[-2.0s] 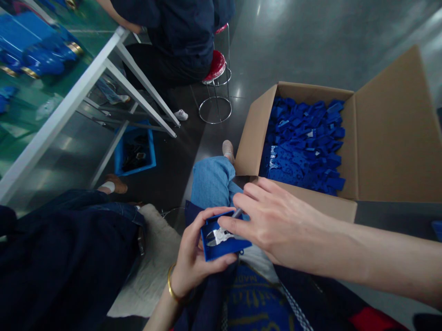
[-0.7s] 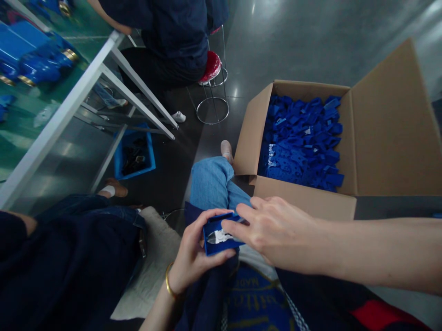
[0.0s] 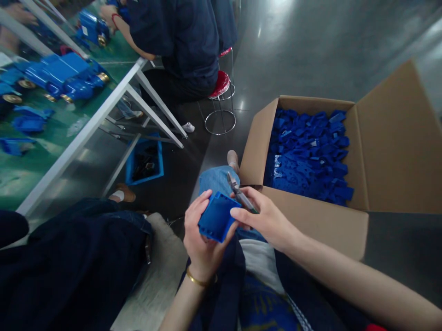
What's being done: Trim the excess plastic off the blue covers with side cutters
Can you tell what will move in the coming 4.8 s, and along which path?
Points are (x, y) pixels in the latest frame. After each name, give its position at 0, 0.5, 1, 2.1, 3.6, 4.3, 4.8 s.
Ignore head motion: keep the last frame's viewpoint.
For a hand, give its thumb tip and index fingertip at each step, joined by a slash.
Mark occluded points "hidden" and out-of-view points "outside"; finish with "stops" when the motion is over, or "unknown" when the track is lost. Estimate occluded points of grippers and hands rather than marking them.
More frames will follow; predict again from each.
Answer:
blue plastic cover: (218, 217) (221, 226) (211, 228) (221, 229) (226, 234) (218, 220) (209, 225)
metal side cutters: (240, 193) (230, 191) (256, 229) (255, 232) (261, 233) (254, 225) (245, 227)
left hand: (234, 220)/(208, 200) (220, 256)/(229, 220) (230, 250)/(220, 207) (236, 256)/(227, 212) (235, 265)/(235, 217) (232, 236)/(221, 208) (222, 232)/(206, 211)
right hand: (232, 210)/(232, 198) (234, 210)/(219, 197) (273, 228)/(251, 213) (262, 223)/(252, 215) (270, 229)/(274, 235) (268, 225)/(250, 209) (274, 227)/(251, 201)

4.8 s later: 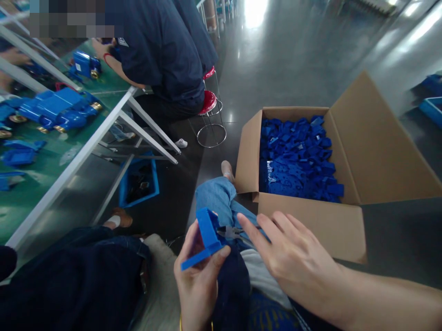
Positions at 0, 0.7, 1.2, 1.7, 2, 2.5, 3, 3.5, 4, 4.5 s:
blue plastic cover: (207, 238) (184, 237) (220, 248) (219, 226) (214, 230) (212, 234) (211, 239) (213, 241) stops
metal side cutters: (240, 234) (245, 198) (229, 207) (234, 205) (230, 208) (229, 209) (258, 232) (259, 235) (259, 237) (262, 238)
left hand: (220, 243)/(203, 224) (186, 257)/(187, 227) (204, 227)/(229, 246) (224, 241)/(205, 213) (225, 235)/(214, 219) (228, 233)/(216, 221) (229, 244)/(209, 225) (233, 246)/(213, 226) (233, 247)/(213, 227) (235, 249)/(214, 228)
right hand: (267, 231)/(244, 209) (247, 207)/(239, 201) (221, 226)/(223, 220) (219, 219)/(225, 206) (213, 219)/(225, 213) (215, 218)/(224, 218) (273, 226)/(245, 225) (271, 225)/(245, 227) (273, 228)/(247, 229) (273, 231)/(248, 229)

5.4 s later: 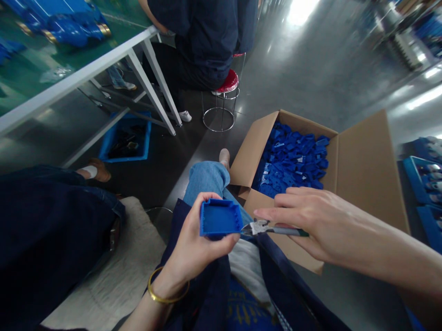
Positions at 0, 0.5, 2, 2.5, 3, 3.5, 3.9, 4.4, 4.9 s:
blue plastic cover: (221, 218) (220, 218) (217, 216) (203, 203) (203, 203) (234, 244) (231, 215) (230, 223) (229, 224)
metal side cutters: (269, 228) (268, 229) (264, 230) (272, 183) (247, 194) (237, 200) (255, 209) (247, 216) (247, 215)
left hand: (241, 231)/(223, 203) (240, 232)/(224, 204) (237, 232)/(220, 202) (222, 210)/(205, 193) (222, 204)/(205, 194) (240, 227)/(242, 213) (227, 204)/(232, 197) (223, 206)/(235, 203) (221, 208)/(235, 202)
right hand: (281, 221)/(254, 221) (284, 224)/(255, 223) (276, 227)/(258, 220) (274, 189)/(265, 186) (227, 201)/(232, 208) (232, 211)/(227, 214) (262, 215)/(249, 200) (265, 224)/(242, 199) (261, 222)/(241, 199)

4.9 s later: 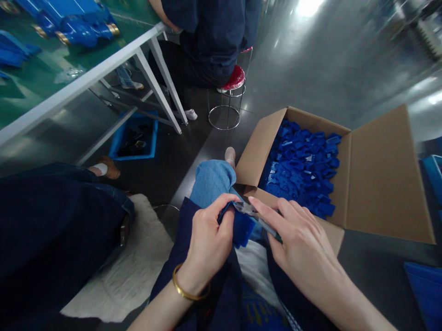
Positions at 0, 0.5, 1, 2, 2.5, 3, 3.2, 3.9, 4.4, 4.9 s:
blue plastic cover: (238, 225) (238, 225) (238, 225) (238, 225) (238, 225) (238, 225) (237, 226) (238, 229) (238, 233) (224, 241)
metal side cutters: (257, 216) (257, 217) (258, 216) (258, 217) (258, 217) (256, 217) (255, 219) (256, 217) (260, 221) (279, 195)
left hand: (230, 208)/(244, 202) (230, 208)/(242, 206) (230, 208)/(243, 205) (230, 209)/(242, 206) (230, 210)/(243, 207) (228, 210)/(240, 204) (227, 212)/(240, 207) (231, 212)/(244, 209) (237, 212)/(247, 217) (240, 221)/(250, 216)
right hand: (272, 224)/(251, 199) (273, 224)/(252, 200) (274, 224)/(252, 200) (273, 225)/(253, 201) (272, 224)/(252, 201) (271, 227)/(250, 204) (269, 229)/(248, 208) (266, 226)/(246, 208) (259, 241)/(243, 231) (290, 205)/(278, 193)

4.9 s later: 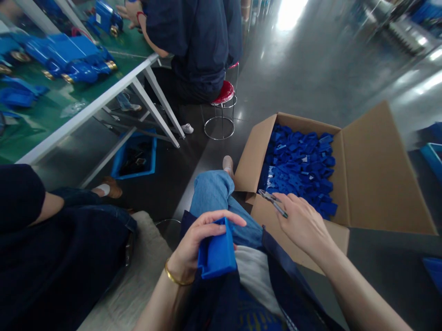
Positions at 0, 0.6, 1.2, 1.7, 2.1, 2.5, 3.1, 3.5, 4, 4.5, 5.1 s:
blue plastic cover: (218, 250) (206, 257) (230, 236) (231, 231) (231, 230) (232, 231) (211, 252) (199, 261) (203, 269) (210, 269) (219, 214)
metal side cutters: (272, 200) (260, 216) (264, 222) (263, 225) (263, 224) (261, 221) (268, 200) (255, 213) (232, 236) (238, 246) (241, 219)
left hand: (231, 229)/(241, 223) (219, 235)/(224, 236) (234, 220)/(234, 221) (233, 222)/(232, 224) (231, 221)/(232, 224) (234, 224)/(234, 227) (226, 229)/(221, 235) (210, 234)/(212, 246) (224, 247)/(229, 250) (230, 228)/(235, 247) (237, 225)/(212, 204)
right hand: (283, 209)/(271, 198) (279, 233)/(253, 210) (291, 239)/(259, 222) (286, 236)/(262, 230) (287, 235)/(261, 228) (282, 227)/(258, 220) (272, 218)/(263, 202) (253, 224)/(246, 217) (220, 260)/(216, 248) (228, 263)/(223, 252) (235, 232)/(230, 216)

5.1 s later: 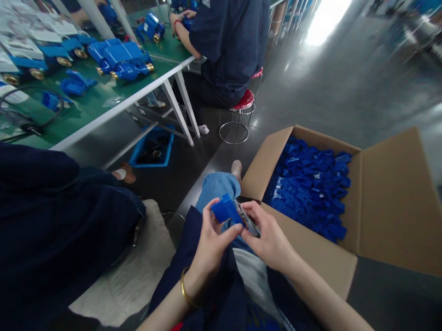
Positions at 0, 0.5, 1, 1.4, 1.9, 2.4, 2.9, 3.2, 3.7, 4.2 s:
metal side cutters: (246, 219) (257, 205) (249, 205) (250, 205) (269, 197) (269, 205) (267, 228) (266, 230) stops
left hand: (241, 223)/(220, 201) (227, 211)/(218, 201) (227, 212)/(220, 201) (237, 221)/(228, 205) (237, 220)/(226, 211) (232, 213)/(229, 211) (240, 222)/(219, 191) (241, 224)/(219, 192) stops
right hand: (238, 230)/(235, 214) (242, 218)/(248, 207) (235, 218)/(237, 210) (240, 221)/(238, 209) (259, 211)/(254, 200) (272, 217)/(259, 199) (275, 231)/(256, 222) (272, 232)/(254, 223) (271, 233)/(254, 227) (274, 237)/(255, 226)

